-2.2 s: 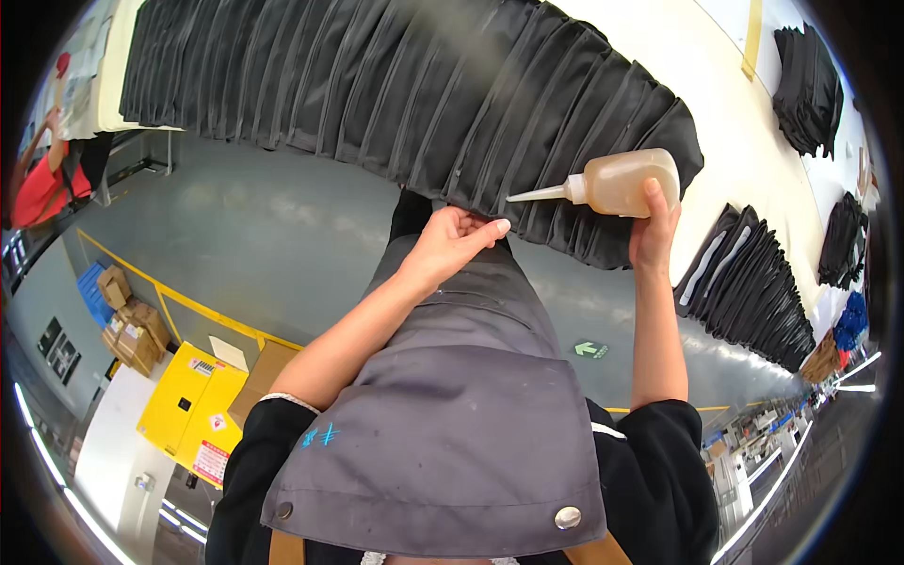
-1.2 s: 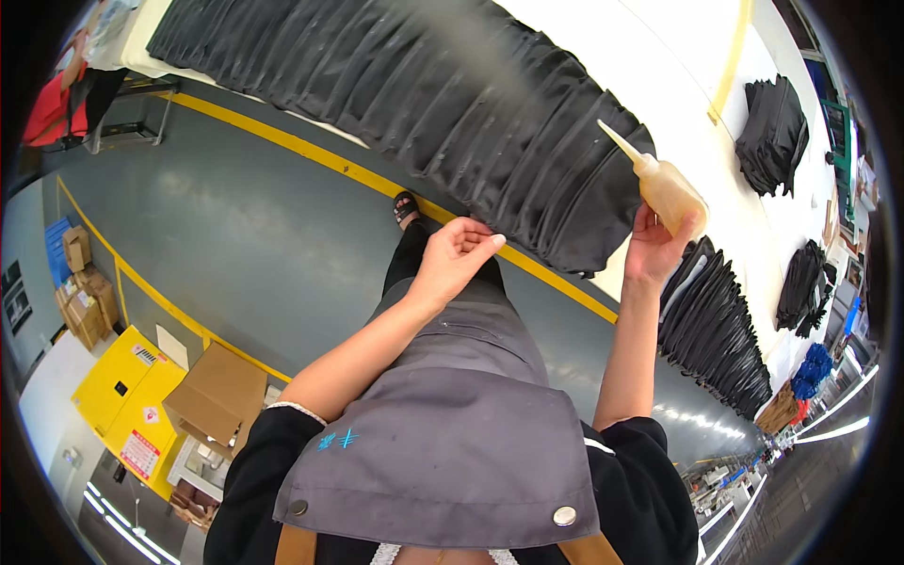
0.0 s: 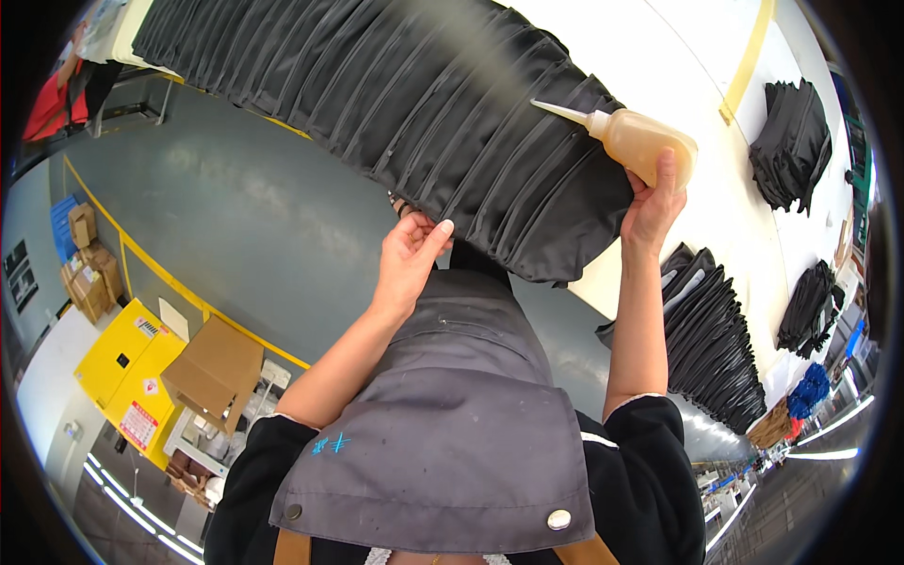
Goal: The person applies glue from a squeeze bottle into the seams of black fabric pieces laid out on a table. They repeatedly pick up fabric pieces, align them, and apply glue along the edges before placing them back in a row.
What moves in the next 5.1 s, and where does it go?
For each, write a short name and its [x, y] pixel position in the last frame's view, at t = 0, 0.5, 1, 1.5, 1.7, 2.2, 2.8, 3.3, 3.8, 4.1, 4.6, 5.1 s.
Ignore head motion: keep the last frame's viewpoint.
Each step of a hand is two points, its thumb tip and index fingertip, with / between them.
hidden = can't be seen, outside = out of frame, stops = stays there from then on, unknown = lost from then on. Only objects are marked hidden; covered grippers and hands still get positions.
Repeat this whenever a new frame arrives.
glue squeeze bottle: [643, 145] [613, 171] [572, 208] [628, 192] [685, 176] [680, 155] [652, 174] [612, 203] [625, 211] [698, 191] [690, 175] [659, 195]
left hand: [448, 221]/[443, 227] [449, 221]/[444, 224] [449, 220]/[447, 222] [469, 245]/[462, 240] [479, 241]/[470, 248] [471, 233]/[470, 241] [473, 232]/[472, 241] [473, 229]/[471, 245] [473, 237]/[472, 242] [494, 254]/[487, 256] stops
right hand: [668, 149]/[661, 137] [640, 170]/[632, 157] [597, 207]/[592, 191] [671, 206]/[643, 178] [713, 193]/[695, 169] [704, 163]/[699, 150] [677, 180]/[670, 165] [638, 205]/[630, 189] [664, 216]/[630, 196] [723, 209]/[707, 185] [715, 187]/[705, 169] [684, 200]/[674, 182]

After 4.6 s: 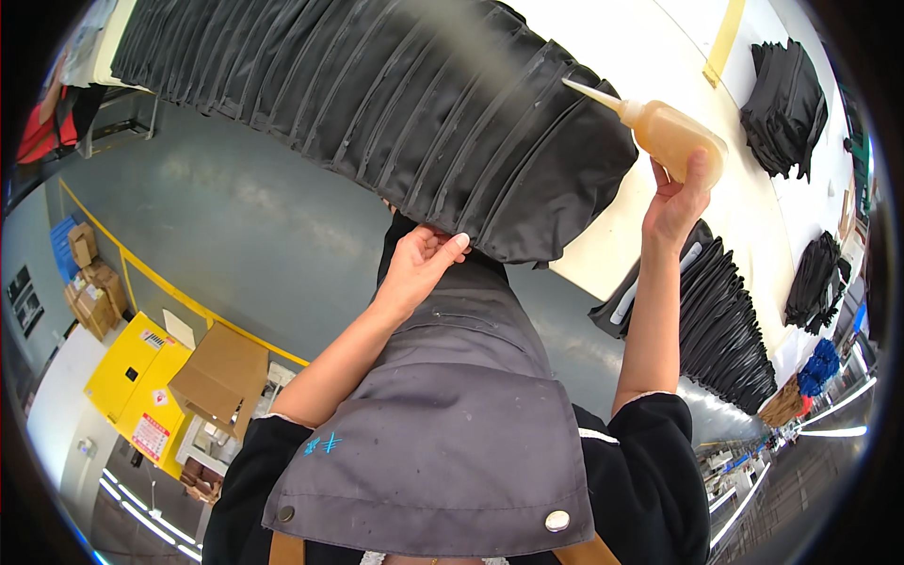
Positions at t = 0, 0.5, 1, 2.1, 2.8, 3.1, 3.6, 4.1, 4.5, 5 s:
glue squeeze bottle: [675, 140] [643, 163] [601, 197] [684, 165] [647, 177] [630, 191] [589, 222] [560, 235] [477, 322] [544, 380]
left hand: [464, 238]/[462, 238] [463, 232]/[464, 237] [464, 232]/[464, 236] [479, 242]/[473, 244] [480, 242]/[471, 245] [480, 243]/[472, 245] [474, 243]/[465, 243] [477, 304]/[474, 261] [500, 363]/[515, 314] [557, 399]/[570, 375]
right hand: [703, 150]/[691, 132] [669, 166]/[659, 149] [627, 199]/[617, 181] [712, 179]/[699, 161] [675, 180]/[663, 163] [658, 194]/[648, 176] [616, 222]/[602, 208] [599, 245]/[552, 228] [520, 326]/[452, 318] [581, 382]/[536, 369]

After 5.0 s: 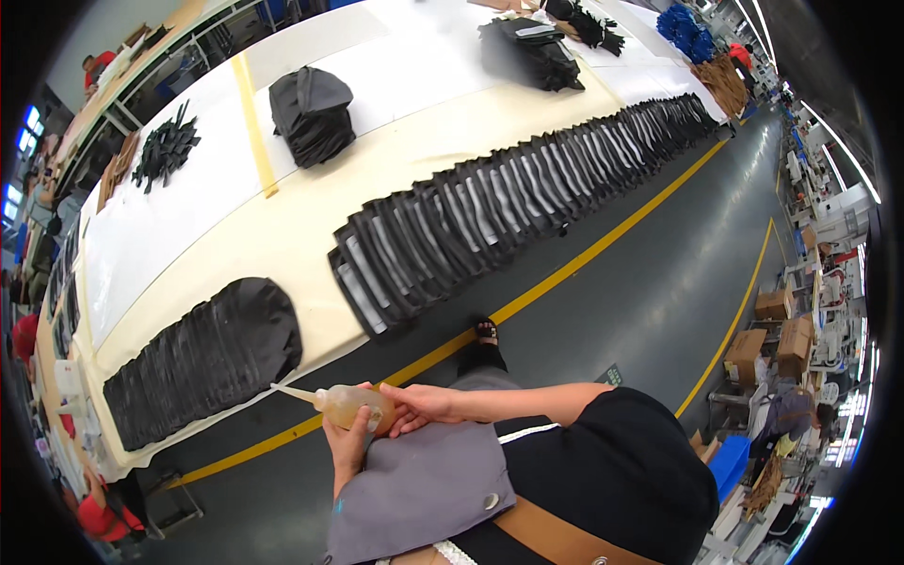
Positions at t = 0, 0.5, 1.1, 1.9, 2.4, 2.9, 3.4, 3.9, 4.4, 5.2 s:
glue squeeze bottle: [355, 408] [492, 270] [488, 161] [475, 144] [506, 152] [481, 138] [466, 126] stops
small white wiping wad: hidden [447, 24] [447, 24] [414, 54] [473, 89] [483, 76] [494, 91] stops
stack of plain black fabric pieces: [312, 116] [312, 116] [312, 116] [312, 116] [312, 116] [312, 116] [312, 116] [312, 121] [289, 81] [596, 32]
left hand: [370, 408]/[359, 388] [508, 268]/[489, 261] [502, 156]/[487, 162] [489, 139]/[472, 151] [518, 147]/[501, 159] [498, 140]/[472, 135] [452, 148]/[435, 140] [293, 123]/[297, 150] [262, 103]/[280, 106] [498, 39]/[465, 57]
right hand: [383, 383]/[373, 409] [520, 264]/[510, 276] [471, 72]/[470, 75] [412, 55]/[404, 58] [471, 97]/[451, 112] [479, 84]/[474, 79] [519, 44]/[513, 35] [316, 105]/[333, 116] [297, 68]/[294, 85] [608, 43]/[599, 45]

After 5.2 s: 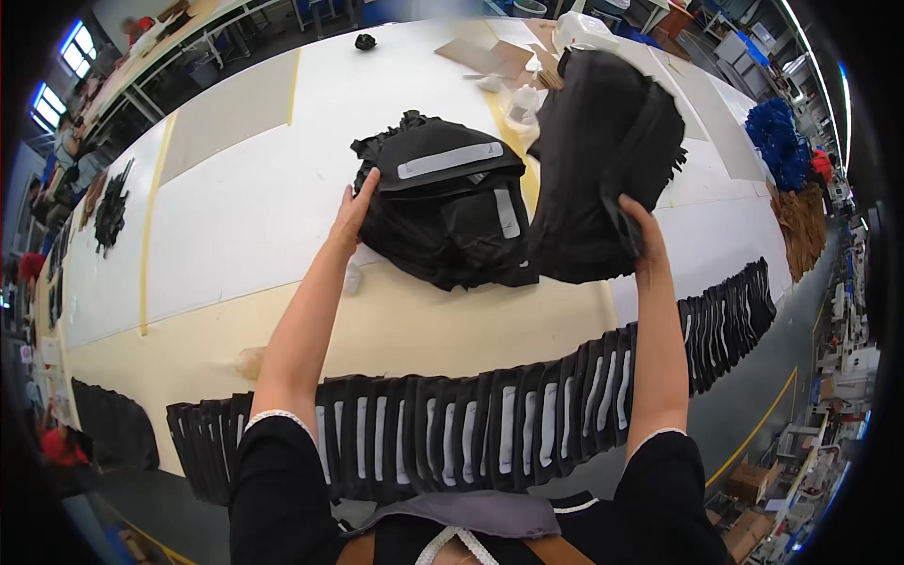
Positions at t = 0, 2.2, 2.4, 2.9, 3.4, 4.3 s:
stack of black pieces with gray strips: [445, 202] [576, 201] stops
black fabric piece: hidden hidden hidden [154, 407] [165, 403] [159, 426]
left hand: [378, 173]/[350, 185] [210, 463]/[217, 457] [182, 477]/[190, 462] [182, 436]/[192, 431] [163, 426]/[170, 432] [179, 463]/[190, 468]
right hand: [621, 198]/[605, 192] [288, 477]/[250, 456] [265, 481]/[254, 462] [220, 369]/[217, 339] [158, 341]/[169, 334] [185, 364]/[196, 353]

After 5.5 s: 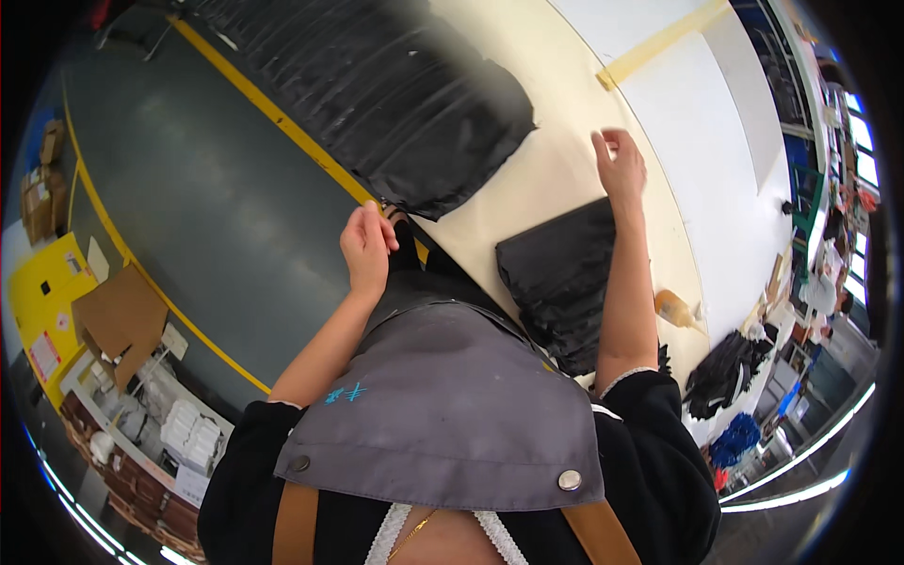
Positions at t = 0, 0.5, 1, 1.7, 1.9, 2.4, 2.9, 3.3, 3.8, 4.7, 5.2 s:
black fabric piece: [555, 247] [559, 246] [511, 195] [487, 167] [487, 167] [487, 167] hidden hidden hidden hidden hidden
black fabric piece: hidden hidden hidden [559, 254] [553, 238] [530, 221] [489, 178] [492, 177] [492, 177] hidden hidden
black fabric piece: hidden hidden hidden hidden hidden hidden [553, 268] [570, 265] [551, 240] [507, 199] [507, 199]
left hand: [376, 203]/[385, 225] [504, 245]/[495, 256] [434, 221]/[433, 224] [498, 255]/[493, 257] [504, 242]/[495, 247] [451, 250]/[447, 254] [408, 207]/[396, 213] [519, 268]/[514, 273] [474, 262]/[466, 261] [521, 289]/[508, 274] [497, 285]/[480, 260]
right hand: [593, 135]/[606, 135] [612, 205]/[615, 200] [592, 131]/[588, 125] [611, 201]/[614, 203] [613, 198]/[616, 196] [597, 162]/[601, 144] [535, 117]/[556, 103] [610, 222]/[617, 217] [603, 169]/[609, 155] [616, 227]/[624, 220] [622, 211]/[626, 198]

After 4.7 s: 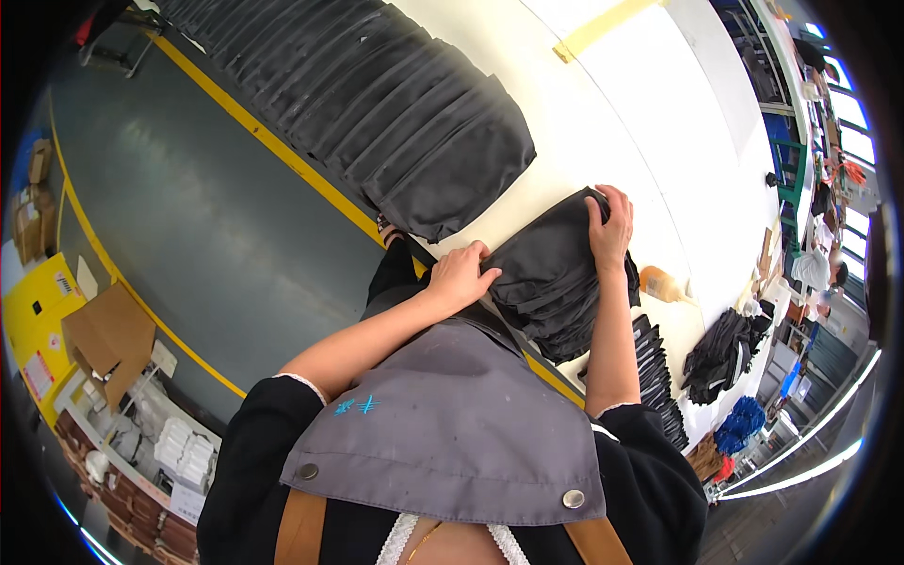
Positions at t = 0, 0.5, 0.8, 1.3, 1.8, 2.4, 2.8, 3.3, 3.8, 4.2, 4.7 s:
black fabric piece: [544, 244] [527, 229] [471, 192] [482, 192] hidden hidden hidden hidden hidden hidden hidden
black fabric piece: hidden hidden [530, 255] [554, 253] [514, 221] [490, 204] [490, 204] hidden hidden hidden hidden
black fabric piece: hidden hidden hidden hidden hidden [537, 249] [566, 271] [513, 222] [500, 215] [500, 215] hidden
black fabric piece: hidden hidden hidden hidden hidden hidden hidden hidden [547, 260] [569, 279] [511, 233]
left hand: [495, 273]/[479, 258] [464, 264]/[445, 240] [411, 217]/[386, 207] [498, 264]/[488, 264] [445, 257]/[442, 261] [472, 275]/[470, 284] [524, 306]/[523, 296] [444, 258]/[445, 281] [450, 271]/[448, 281] [514, 288]/[503, 280] [449, 265]/[447, 270]
right hand: [588, 200]/[597, 192] [591, 179]/[595, 167] [513, 118]/[526, 104] [608, 208]/[612, 205] [567, 144]/[568, 146] [590, 210]/[603, 204] [627, 223]/[626, 220] [570, 161]/[570, 153] [591, 197]/[612, 183] [619, 236]/[621, 236] [552, 161]/[562, 158]

